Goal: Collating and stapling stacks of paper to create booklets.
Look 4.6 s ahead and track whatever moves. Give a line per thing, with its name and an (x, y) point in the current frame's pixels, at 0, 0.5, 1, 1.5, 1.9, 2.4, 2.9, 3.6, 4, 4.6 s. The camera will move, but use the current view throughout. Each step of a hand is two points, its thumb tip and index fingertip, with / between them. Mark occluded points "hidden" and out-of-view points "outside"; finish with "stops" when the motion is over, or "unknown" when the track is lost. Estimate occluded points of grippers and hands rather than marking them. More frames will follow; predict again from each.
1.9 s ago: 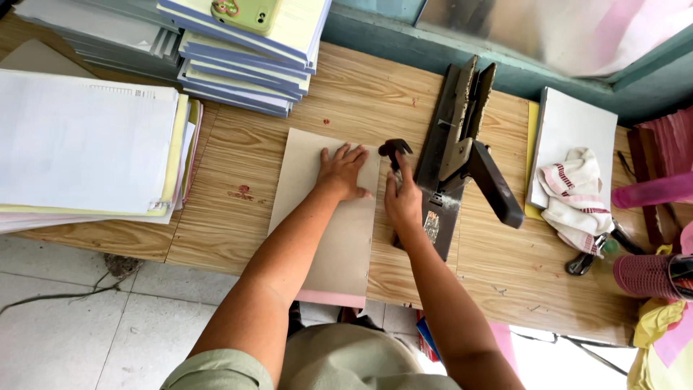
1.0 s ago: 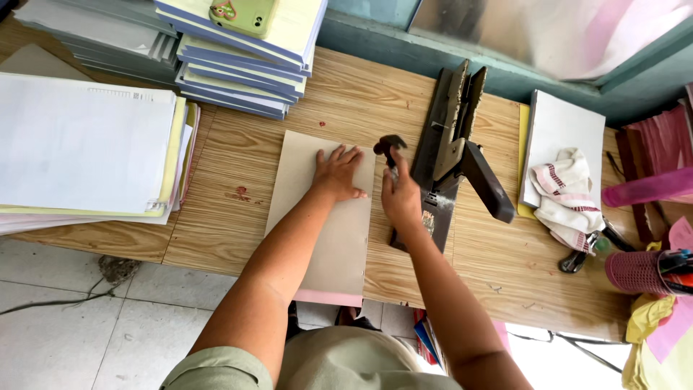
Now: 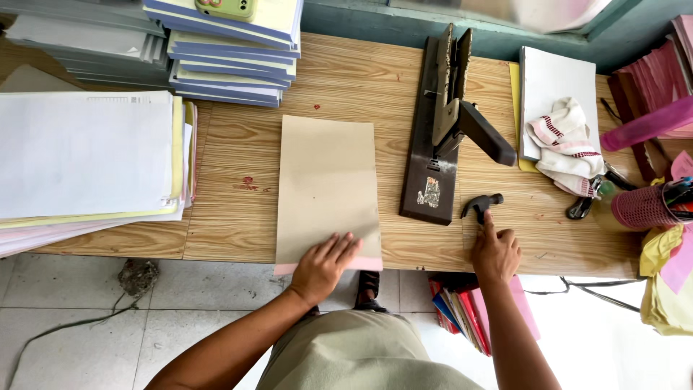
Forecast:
white receipt booklet with brown back: (328, 195) (325, 182) (341, 207) (343, 207) (335, 208) (336, 211) (341, 206) (345, 218) stops
left hand: (346, 257)/(360, 241) (261, 210)/(264, 202) (305, 233)/(300, 214) (324, 244)/(309, 203) (299, 305)/(289, 267) (328, 285)/(331, 260) (351, 282)/(353, 246) (228, 259)/(229, 262) (226, 264)/(227, 266) (227, 267)/(228, 268)
right hand: (479, 232)/(486, 211) (443, 232)/(460, 211) (385, 257)/(396, 239) (355, 268)/(355, 278) (354, 271)/(351, 277) (358, 288)/(361, 282) (367, 272)/(365, 281) (377, 281)/(377, 280) stops

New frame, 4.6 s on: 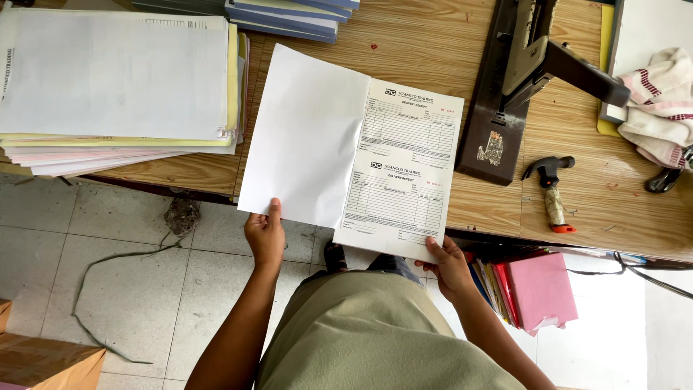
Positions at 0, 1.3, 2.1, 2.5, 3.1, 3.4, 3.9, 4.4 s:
white receipt booklet with brown back: (400, 169) (404, 169) (395, 175) (398, 180) (502, 120) outside outside outside
white cloth with red stripes: (660, 106) (660, 106) (660, 106) (660, 106) (660, 106) (660, 106) (605, 163) (667, 239)
left hand: (275, 209)/(275, 210) (381, 228)/(374, 187) (332, 202)/(353, 219) (347, 214)/(358, 220) (389, 212)/(380, 189) (623, 141)/(597, 71) outside (675, 82)/(651, 83)
right hand: (428, 237)/(424, 237) (423, 223)/(418, 229) (418, 228)/(419, 230) (426, 232)/(427, 233) (506, 217)/(489, 201) outside outside outside

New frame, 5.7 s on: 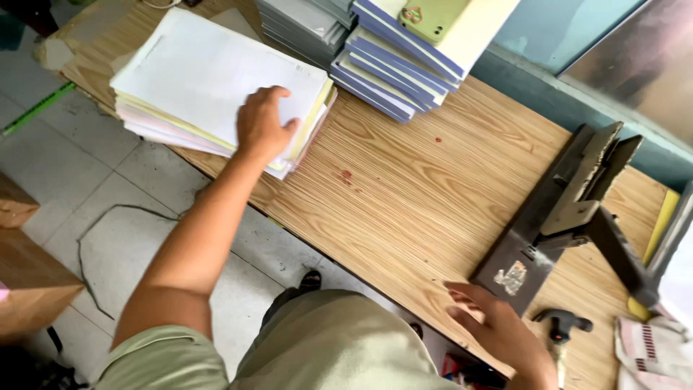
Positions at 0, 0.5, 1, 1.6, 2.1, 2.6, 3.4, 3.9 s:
left hand: (298, 123)/(289, 99) (297, 143)/(305, 99) (273, 108)/(291, 97) (267, 110)/(271, 82) (276, 112)/(281, 65) (301, 130)/(296, 107) (302, 119)/(302, 94) (288, 114)/(270, 79)
right hand: (454, 312)/(449, 288) (390, 288)/(388, 270) (398, 261)/(391, 246) (402, 244)/(393, 233) (377, 212)/(366, 197) (361, 213)/(350, 199) (364, 220)/(353, 206) (307, 85)/(294, 101)

